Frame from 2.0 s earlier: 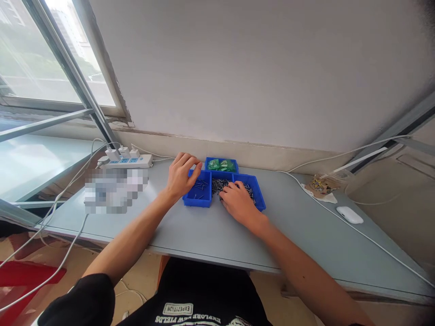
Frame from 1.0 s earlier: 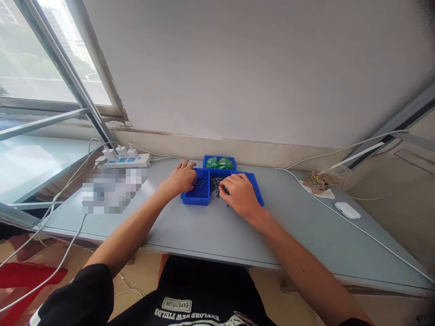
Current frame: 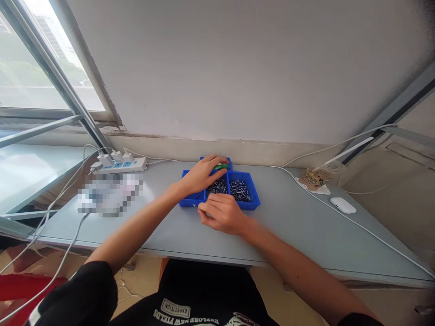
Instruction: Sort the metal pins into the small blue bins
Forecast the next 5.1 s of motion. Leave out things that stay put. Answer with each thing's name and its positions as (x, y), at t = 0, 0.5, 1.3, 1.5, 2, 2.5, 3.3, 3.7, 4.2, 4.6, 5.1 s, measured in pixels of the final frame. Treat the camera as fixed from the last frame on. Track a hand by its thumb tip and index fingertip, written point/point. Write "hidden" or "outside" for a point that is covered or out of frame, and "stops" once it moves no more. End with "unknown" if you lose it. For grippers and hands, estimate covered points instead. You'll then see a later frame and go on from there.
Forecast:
small dark metal pin: (196, 206) (212, 188) (212, 184) stops
left hand: (225, 170)/(231, 165) (211, 192)/(214, 192) (210, 185)/(213, 185) stops
right hand: (203, 207)/(202, 212) (214, 191)/(211, 191) (216, 185)/(210, 184) (216, 185)/(211, 186) (215, 184)/(212, 186) (214, 185)/(211, 182) (215, 184)/(214, 188) (215, 185)/(212, 186) (215, 184)/(214, 188) stops

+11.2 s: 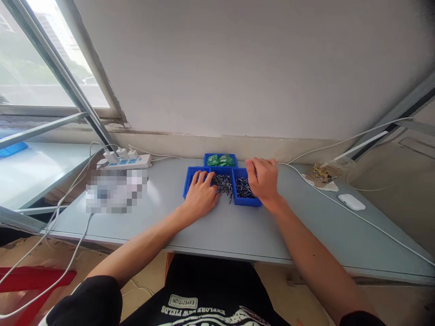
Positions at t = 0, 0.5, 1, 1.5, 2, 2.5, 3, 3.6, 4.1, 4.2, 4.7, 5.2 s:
left hand: (219, 193)/(214, 191) (218, 195)/(216, 194) (218, 194)/(217, 195) (213, 178)/(214, 179) (212, 177)/(212, 178) (213, 180)/(215, 181) (214, 181)/(215, 183) (214, 181)/(215, 183) (214, 183)/(215, 185) stops
right hand: (249, 161)/(251, 174) (245, 163)/(247, 174) (244, 163)/(243, 172) (230, 176)/(228, 177) (225, 181)/(222, 181) (225, 180)/(224, 184) (224, 182)/(225, 185) (222, 184)/(224, 187) stops

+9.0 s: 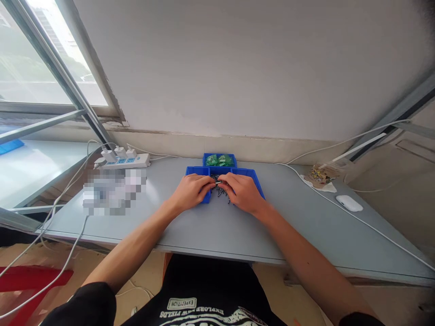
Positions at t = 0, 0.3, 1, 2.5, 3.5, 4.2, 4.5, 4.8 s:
right hand: (220, 184)/(218, 182) (221, 183)/(219, 186) (220, 185)/(221, 191) (219, 185)/(217, 185) (220, 186)/(216, 187) (221, 183)/(220, 187) (221, 182)/(223, 188) (225, 180)/(226, 186)

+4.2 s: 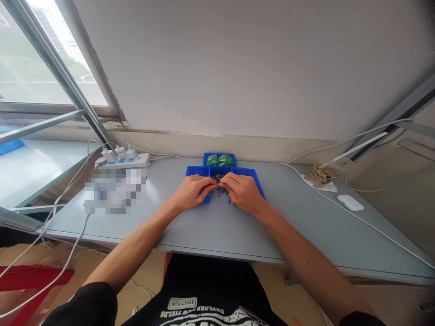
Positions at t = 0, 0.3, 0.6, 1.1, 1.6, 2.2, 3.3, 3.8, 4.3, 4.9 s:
small dark metal pin: (218, 184) (219, 184) (221, 183) (251, 157) hidden hidden hidden hidden hidden hidden
right hand: (221, 183)/(221, 187) (222, 182)/(223, 188) (225, 180)/(226, 186) (257, 161)/(254, 159) (236, 169)/(234, 172) (223, 197)/(219, 197) (215, 193)/(208, 197) (218, 189)/(213, 192) (221, 183)/(215, 185) (219, 182)/(217, 184)

